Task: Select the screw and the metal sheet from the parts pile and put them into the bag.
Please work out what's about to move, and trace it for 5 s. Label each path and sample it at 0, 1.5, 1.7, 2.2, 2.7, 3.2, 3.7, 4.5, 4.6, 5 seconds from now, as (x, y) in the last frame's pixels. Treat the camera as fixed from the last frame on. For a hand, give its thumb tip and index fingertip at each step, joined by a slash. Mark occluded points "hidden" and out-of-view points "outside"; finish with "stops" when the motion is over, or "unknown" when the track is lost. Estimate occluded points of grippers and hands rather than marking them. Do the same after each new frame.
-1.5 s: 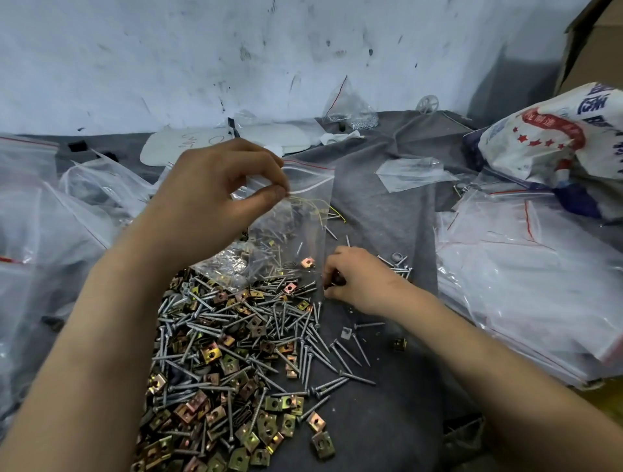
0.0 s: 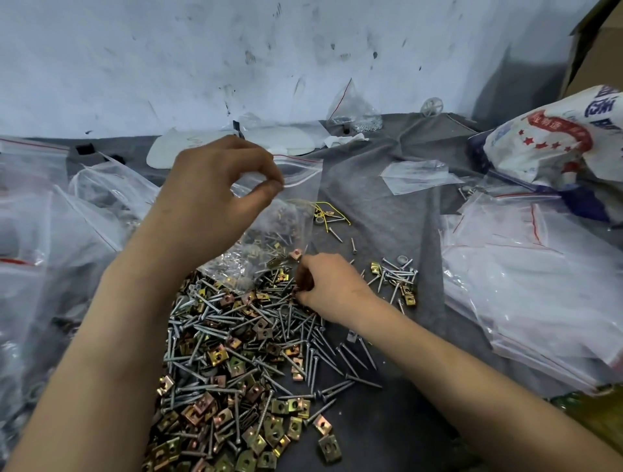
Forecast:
clear zip bag filled with parts: (263, 226) (283, 232) (283, 230) (289, 239) (250, 208) (254, 213) (266, 206) (262, 214) (264, 212) (266, 210)
gray plastic cap: hidden hidden hidden hidden hidden hidden hidden (295, 184) (283, 146) hidden
left hand: (275, 182)/(281, 182) (294, 195)/(302, 196) (292, 195)/(299, 196) (303, 214)/(310, 216) (257, 173)/(262, 175) (256, 179)/(259, 186) (259, 175)/(261, 186) (252, 183)/(256, 188) (255, 180)/(258, 187) (254, 174)/(260, 182)
right hand: (295, 290)/(298, 280) (373, 165)/(363, 158) (402, 258)/(395, 255) (343, 175)/(346, 165) (316, 198)/(317, 196) (314, 211)/(311, 207) (287, 137)/(286, 137) (295, 181)/(295, 183) (283, 144)/(283, 145) (301, 158)/(295, 155)

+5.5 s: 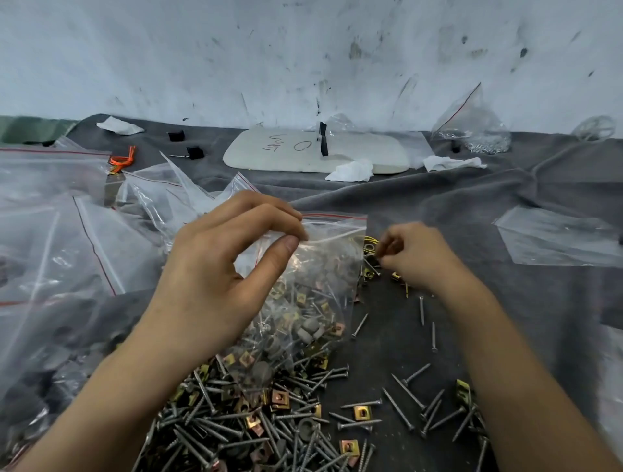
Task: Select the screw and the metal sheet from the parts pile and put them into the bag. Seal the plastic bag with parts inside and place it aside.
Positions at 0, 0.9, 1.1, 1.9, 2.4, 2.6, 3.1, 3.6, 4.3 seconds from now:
left hand: (295, 233)/(305, 238) (307, 239)/(317, 246) (307, 240)/(317, 245) (307, 239)/(316, 246) (305, 239)/(314, 246) (305, 240)/(313, 245) (306, 238)/(315, 245) (295, 234)/(315, 221) (298, 239)/(301, 170)
right hand: (381, 260)/(374, 256) (379, 251)/(363, 252) (381, 249)/(363, 250) (400, 217)/(384, 215) (379, 255)/(380, 247) (382, 250)/(386, 243) (317, 201)/(322, 202) (351, 255)/(344, 234) (350, 260)/(352, 253)

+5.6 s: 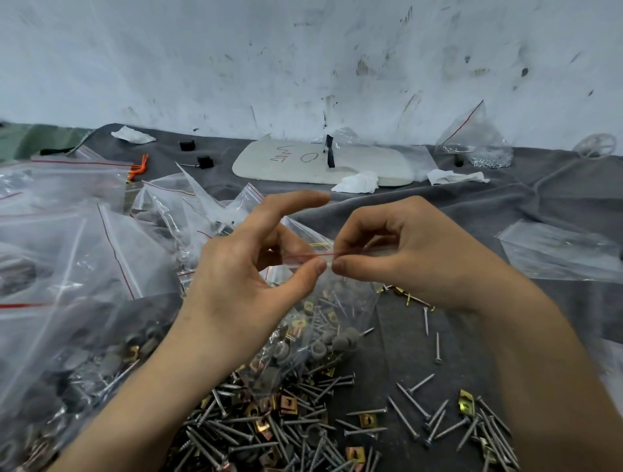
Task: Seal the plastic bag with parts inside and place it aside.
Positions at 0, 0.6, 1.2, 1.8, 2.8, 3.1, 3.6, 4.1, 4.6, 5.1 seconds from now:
clear zip bag filled with parts: (313, 316) (312, 317) (314, 318) (316, 320) (318, 321) (329, 318) (282, 291) (273, 350) stops
new clear zip bag: (560, 251) (560, 251) (560, 251) (560, 251) (560, 251) (560, 251) (560, 251) (550, 245) (397, 245) (366, 298)
left hand: (328, 265)/(332, 191) (324, 267)/(319, 272) (332, 267)/(308, 274) (332, 273)/(309, 284) (320, 264)/(305, 280) (326, 267)/(307, 284) (224, 211)/(216, 191) (227, 269)/(273, 218) (338, 295)/(348, 275) (322, 263)/(324, 288)
right hand: (327, 268)/(334, 267) (325, 273)/(325, 269) (332, 267)/(339, 265) (326, 268)/(331, 270) (346, 269)/(390, 273) (356, 264)/(418, 264) (467, 255)/(477, 248) (507, 219)/(498, 235) (449, 164)/(435, 166) (331, 281)/(349, 264)

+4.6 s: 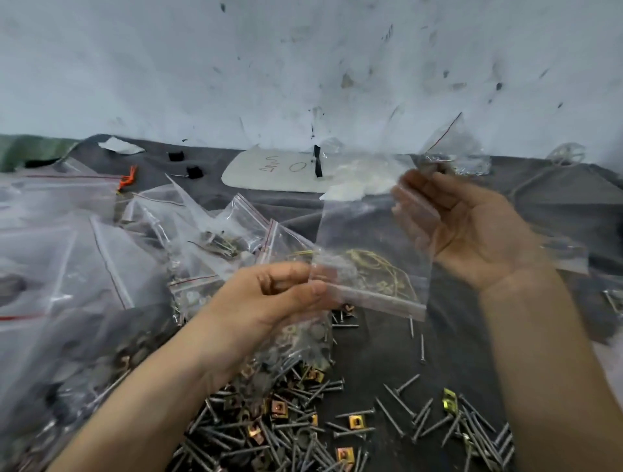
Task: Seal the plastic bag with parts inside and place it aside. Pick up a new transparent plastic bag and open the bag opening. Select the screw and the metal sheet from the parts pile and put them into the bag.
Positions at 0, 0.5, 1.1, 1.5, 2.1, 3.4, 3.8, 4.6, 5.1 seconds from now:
new clear zip bag: (375, 251) (345, 300) (331, 339) (344, 306) (307, 231) (332, 332) (308, 306) (279, 284) (315, 314)
left hand: (323, 299)/(334, 281) (308, 269)/(310, 294) (319, 271)/(314, 293) (352, 317)/(344, 331) (270, 242)/(280, 237) (292, 296)/(300, 314) (263, 247)/(279, 264) (259, 234)/(260, 242) (300, 272)/(307, 279)
right hand: (425, 175)/(411, 177) (316, 286)/(333, 270) (307, 283)/(289, 254) (359, 250)/(351, 263) (370, 350)/(372, 347) (384, 223)/(386, 214) (367, 198)/(367, 205) (357, 344)/(360, 342) (337, 232)/(331, 235)

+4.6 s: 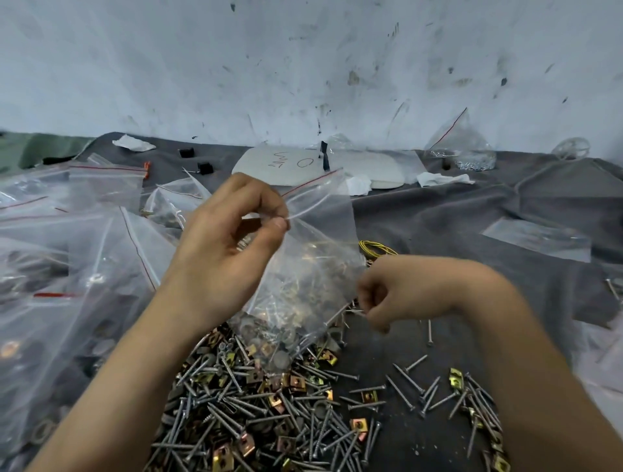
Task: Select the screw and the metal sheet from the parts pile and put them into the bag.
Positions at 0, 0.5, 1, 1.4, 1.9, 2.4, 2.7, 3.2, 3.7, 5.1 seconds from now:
new clear zip bag: (311, 253) (342, 277) (330, 259) (324, 275) (338, 281) (334, 282) (344, 292) (335, 282) (336, 288) (347, 295)
silver screw: (416, 309) (416, 309) (416, 309) (416, 309) (416, 309) (411, 242) (405, 169) hidden hidden hidden
silver screw: (416, 364) (416, 364) (416, 364) (416, 364) (416, 364) (416, 364) (416, 364) (416, 364) (423, 235) hidden
silver screw: (408, 379) (408, 379) (408, 379) (408, 379) (408, 379) (408, 379) (408, 379) (408, 379) (408, 379) (442, 182)
left hand: (283, 217)/(283, 225) (322, 251)/(327, 259) (303, 229)/(309, 236) (308, 239)/(315, 250) (325, 246)/(331, 256) (324, 248)/(332, 260) (335, 256)/(343, 268) (319, 240)/(328, 253) (328, 250)/(336, 262) (342, 258)/(349, 270)
right hand: (369, 324)/(373, 322) (355, 215)/(350, 216) (408, 266)/(421, 267) (410, 301)/(411, 305) (404, 179)/(398, 167) (408, 284)/(406, 278) (398, 178)/(393, 172) (418, 332)/(404, 326) (413, 230)/(420, 203) (449, 163)/(457, 156)

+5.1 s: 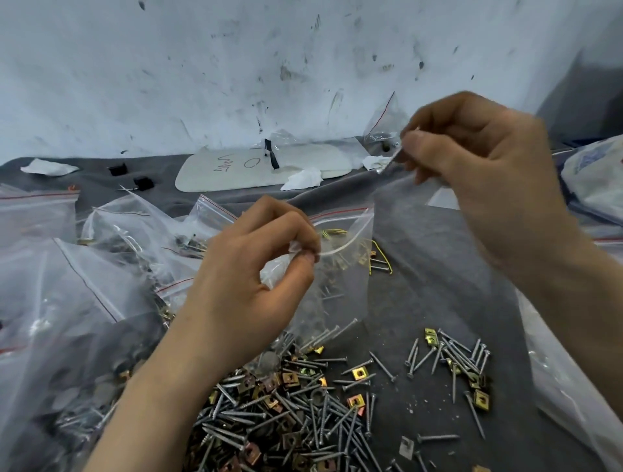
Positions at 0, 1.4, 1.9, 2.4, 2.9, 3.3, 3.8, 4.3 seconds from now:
new clear zip bag: (326, 280) (307, 273) (317, 283) (324, 278) (302, 267) (309, 266) (314, 280) (322, 300)
square brass metal clip: (360, 373) (354, 377) (360, 239) hidden hidden hidden hidden hidden
square brass metal clip: hidden hidden hidden hidden (360, 259) (357, 257) (381, 193) (352, 234)
left hand: (315, 245)/(323, 256) (287, 233)/(299, 245) (303, 245)/(312, 253) (309, 238)/(317, 253) (275, 228)/(290, 235) (285, 231)/(298, 239) (304, 240)/(315, 249) (364, 253)/(350, 237)
right hand: (396, 140)/(403, 132) (349, 380)/(337, 367) (365, 239)/(366, 221) (395, 241)/(394, 232) (382, 273)/(379, 265) (360, 259)/(357, 253) (388, 205)/(374, 181) (359, 247)/(350, 223)

